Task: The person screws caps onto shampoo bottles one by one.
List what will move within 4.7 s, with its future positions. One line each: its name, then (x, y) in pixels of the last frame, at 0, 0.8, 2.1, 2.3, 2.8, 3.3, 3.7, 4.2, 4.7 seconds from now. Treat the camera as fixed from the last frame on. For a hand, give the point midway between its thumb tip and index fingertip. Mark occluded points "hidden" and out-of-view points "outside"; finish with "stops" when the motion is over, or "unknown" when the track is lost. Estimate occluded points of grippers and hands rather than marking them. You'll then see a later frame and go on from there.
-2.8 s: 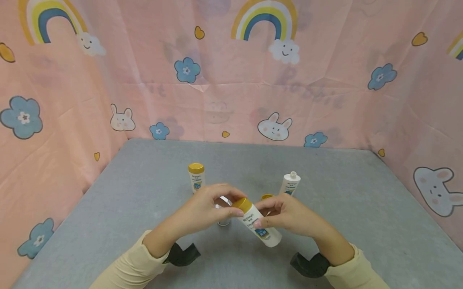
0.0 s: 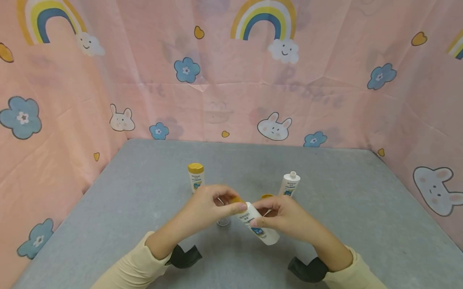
left hand: (250, 205) (250, 200) (251, 198) (250, 197) (250, 199) (251, 199) stops

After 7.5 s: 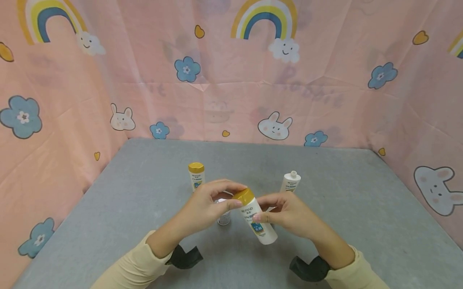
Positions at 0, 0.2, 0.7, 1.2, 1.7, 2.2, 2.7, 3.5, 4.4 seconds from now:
white shampoo bottle: (258, 222) (259, 221) (259, 221) (258, 222) (258, 223) (256, 225) (251, 181) (240, 183) hidden
yellow bottle cap: (245, 197) (245, 194) (245, 197) (245, 196) (245, 197) (245, 198) (243, 159) (239, 166) hidden
left hand: (251, 196) (252, 194) (252, 195) (253, 195) (253, 195) (252, 195) (250, 163) (246, 167) (269, 173)
right hand: (257, 212) (257, 211) (257, 211) (257, 212) (257, 212) (256, 213) (253, 174) (249, 172) (269, 163)

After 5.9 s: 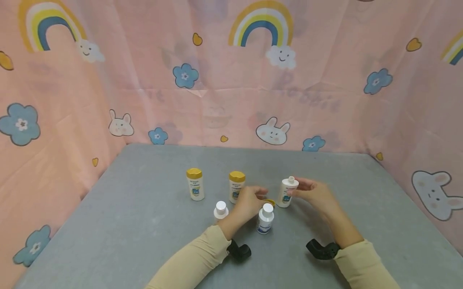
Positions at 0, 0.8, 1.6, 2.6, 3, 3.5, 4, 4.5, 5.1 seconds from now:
white shampoo bottle: (287, 193) (287, 193) (287, 192) (273, 183) (265, 202) (262, 214) (262, 218) stops
yellow bottle cap: (269, 202) (269, 202) (272, 184) (241, 171) (232, 176) (240, 191) (242, 199) stops
left hand: (275, 197) (273, 201) (279, 179) (247, 169) (240, 173) (247, 188) (250, 197) stops
right hand: (294, 183) (292, 187) (291, 187) (275, 176) (264, 194) (257, 206) (255, 211) stops

